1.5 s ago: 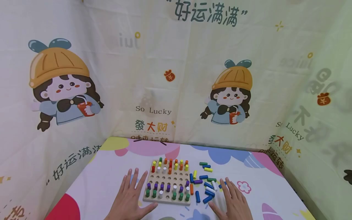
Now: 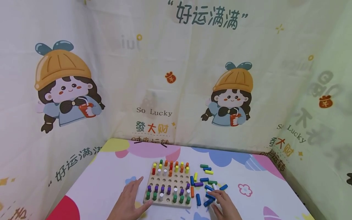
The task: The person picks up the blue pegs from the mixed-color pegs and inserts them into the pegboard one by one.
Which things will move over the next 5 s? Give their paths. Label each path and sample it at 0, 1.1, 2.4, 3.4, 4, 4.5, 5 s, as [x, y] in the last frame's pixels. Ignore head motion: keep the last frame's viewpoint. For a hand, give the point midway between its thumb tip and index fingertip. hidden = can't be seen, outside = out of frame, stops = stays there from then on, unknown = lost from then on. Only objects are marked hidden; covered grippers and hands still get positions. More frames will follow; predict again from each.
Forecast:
blue wooden peg: [208, 202] [209, 205] [204, 200] [189, 193] [182, 187] [174, 183] [167, 181]
right hand: [210, 203] [209, 208] [204, 203] [188, 195] [183, 189] [175, 185] [168, 183]

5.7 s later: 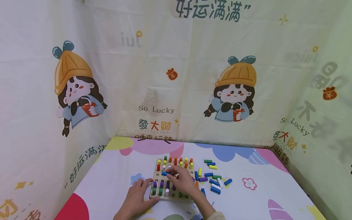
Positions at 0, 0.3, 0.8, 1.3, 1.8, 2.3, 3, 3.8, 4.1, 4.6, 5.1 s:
blue wooden peg: [165, 174] [162, 173] [160, 173] stops
right hand: [165, 175] [163, 174] [161, 175] [158, 176] [157, 174] [157, 174] [163, 181] [176, 188] [180, 191] [189, 194] [194, 198]

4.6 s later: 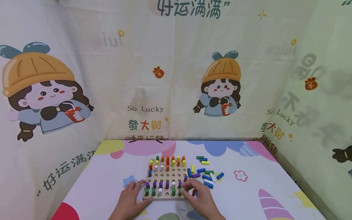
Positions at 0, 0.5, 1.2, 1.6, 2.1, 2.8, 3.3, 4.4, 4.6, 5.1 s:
blue wooden peg: [196, 190] [196, 190] [196, 190] [196, 190] [196, 190] [196, 190] [197, 190] [194, 182] [192, 180] [186, 179]
right hand: [181, 191] [186, 194] [194, 196] [197, 198] [197, 198] [196, 196] [198, 196] [196, 187] [193, 186] [187, 184]

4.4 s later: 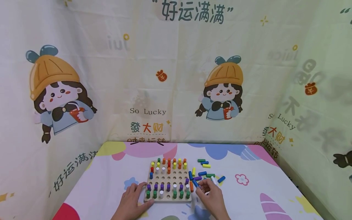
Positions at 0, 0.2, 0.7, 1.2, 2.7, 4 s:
blue wooden peg: [195, 184] [193, 182] [188, 181] [181, 179] [166, 176] [159, 176]
right hand: [197, 189] [195, 188] [189, 186] [182, 184] [167, 180] [160, 180]

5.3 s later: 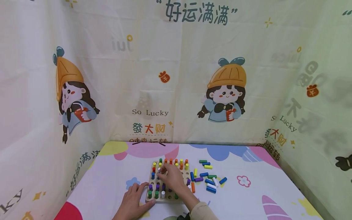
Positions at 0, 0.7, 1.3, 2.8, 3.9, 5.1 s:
right hand: [158, 176] [160, 181] [165, 181] [189, 177] [193, 181] [194, 180]

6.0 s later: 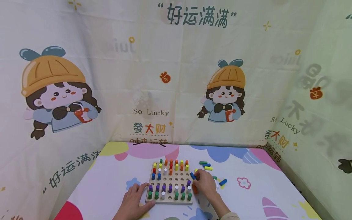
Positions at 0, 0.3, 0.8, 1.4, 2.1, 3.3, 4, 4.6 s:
blue wooden peg: [193, 176] [194, 176] [194, 175] [192, 173] [185, 172] [174, 175] [168, 177] [166, 179]
right hand: [194, 181] [195, 182] [196, 180] [193, 178] [187, 177] [175, 178] [169, 180] [167, 180]

